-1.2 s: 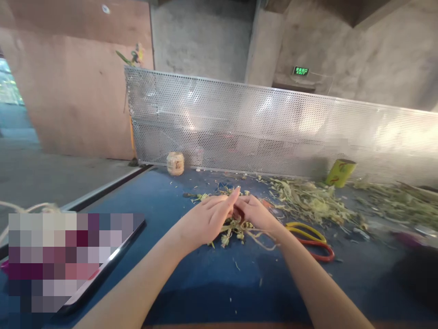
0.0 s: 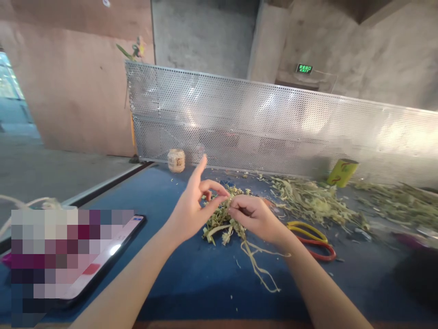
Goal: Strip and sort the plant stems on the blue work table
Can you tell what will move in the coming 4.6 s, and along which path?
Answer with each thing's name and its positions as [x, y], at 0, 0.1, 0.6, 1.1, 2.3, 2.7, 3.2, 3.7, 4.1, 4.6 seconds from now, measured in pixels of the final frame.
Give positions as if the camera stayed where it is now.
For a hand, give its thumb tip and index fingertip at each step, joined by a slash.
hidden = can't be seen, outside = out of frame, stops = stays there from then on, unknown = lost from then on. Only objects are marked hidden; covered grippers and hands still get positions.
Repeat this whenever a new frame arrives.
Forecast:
thin branching green plant stem: [248, 247] [247, 245] [239, 245] [236, 245] [235, 245] [237, 246] [241, 242] [239, 244] [242, 241] [236, 241]
left hand: [224, 197]/[206, 155] [227, 206]/[215, 161] [229, 209]/[214, 160] [229, 206]/[203, 160] [226, 211]/[226, 173] [226, 209]/[211, 164] [227, 210]/[214, 164] [225, 206]/[204, 156] [229, 209]/[208, 157] [229, 199]/[198, 161]
right hand: [230, 209]/[241, 220] [232, 208]/[240, 219] [231, 210]/[240, 219] [233, 213]/[238, 221] [237, 207]/[241, 218] [237, 207]/[240, 219] [237, 204]/[240, 216] [238, 206]/[239, 216] [234, 204]/[238, 216] [231, 206]/[235, 218]

